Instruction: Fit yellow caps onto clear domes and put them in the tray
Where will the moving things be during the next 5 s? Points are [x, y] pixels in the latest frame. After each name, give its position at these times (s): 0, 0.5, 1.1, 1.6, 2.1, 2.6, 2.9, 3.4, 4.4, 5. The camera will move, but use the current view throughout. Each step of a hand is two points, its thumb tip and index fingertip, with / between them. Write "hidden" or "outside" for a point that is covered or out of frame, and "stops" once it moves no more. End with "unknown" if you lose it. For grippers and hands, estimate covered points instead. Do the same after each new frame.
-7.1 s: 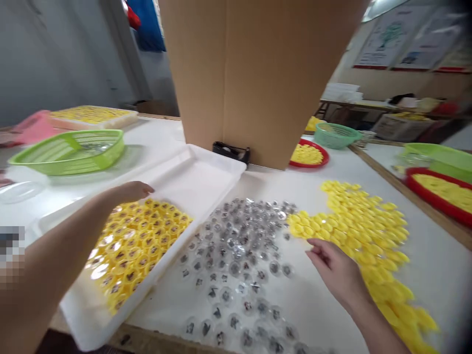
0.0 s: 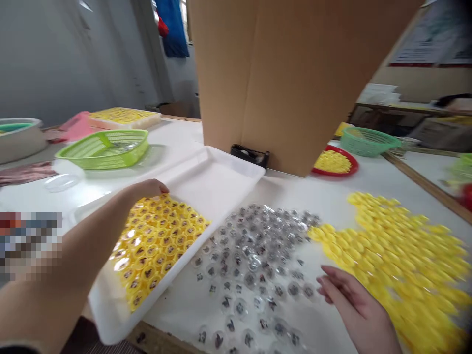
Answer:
yellow cap: hidden [331, 245] [317, 270] [281, 271] [285, 275] [292, 286] [293, 290] [287, 281] [294, 300] [296, 299]
clear printed dome: hidden hidden hidden hidden [302, 269] [306, 289] [301, 292] [307, 290] [301, 302] [303, 300]
left hand: [164, 194]/[166, 193] [253, 257]/[258, 246] [286, 274]/[290, 273] [275, 263]/[283, 261] [279, 267]/[281, 263] [285, 276]/[292, 274] [285, 273]/[293, 276] [281, 269]/[289, 273] [292, 285]/[293, 293] [293, 284]/[296, 298]
right hand: [323, 280]/[323, 271] [337, 252]/[335, 250] [328, 277]/[325, 281] [300, 260]/[303, 259] [309, 273]/[300, 266] [302, 295]/[295, 283] [305, 299]/[296, 289] [310, 300]/[310, 287] [308, 309]/[291, 289] [308, 310]/[298, 298]

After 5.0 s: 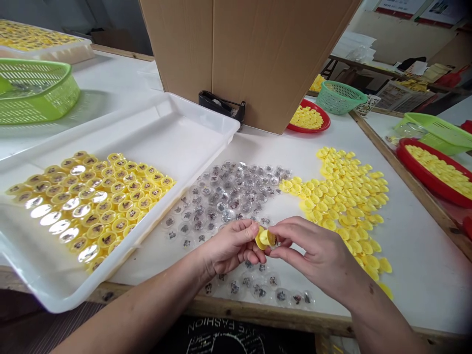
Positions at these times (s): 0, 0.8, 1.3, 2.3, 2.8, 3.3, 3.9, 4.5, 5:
yellow cap: [264, 238] [261, 240] [266, 232] [98, 147] [108, 154] hidden hidden hidden hidden
clear printed dome: [271, 238] [267, 241] [268, 229] [98, 145] [108, 153] hidden hidden hidden hidden
yellow cap: [285, 186] [285, 186] [285, 186] [285, 186] [285, 186] [284, 186] [267, 224] [257, 217] [264, 224]
clear printed dome: hidden hidden hidden hidden hidden hidden hidden [279, 213] [270, 222]
left hand: [262, 226]/[265, 237] [266, 230]/[262, 237] [275, 242]/[264, 231] [103, 143]/[96, 143] [107, 147]/[112, 151] [193, 189]/[197, 179] [264, 219]/[268, 219] [255, 214]/[257, 209] [268, 220]/[264, 216]
right hand: [274, 245]/[266, 237] [271, 242]/[260, 239] [270, 243]/[273, 224] unknown

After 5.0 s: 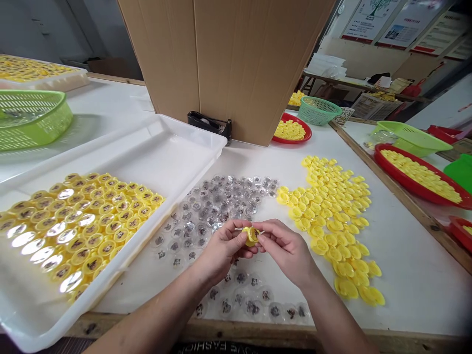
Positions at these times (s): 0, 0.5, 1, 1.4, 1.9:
left hand: [253, 232]/[251, 228] [256, 239]/[252, 231] [258, 242]/[255, 229] [257, 243]/[254, 228] [258, 246]/[256, 230]

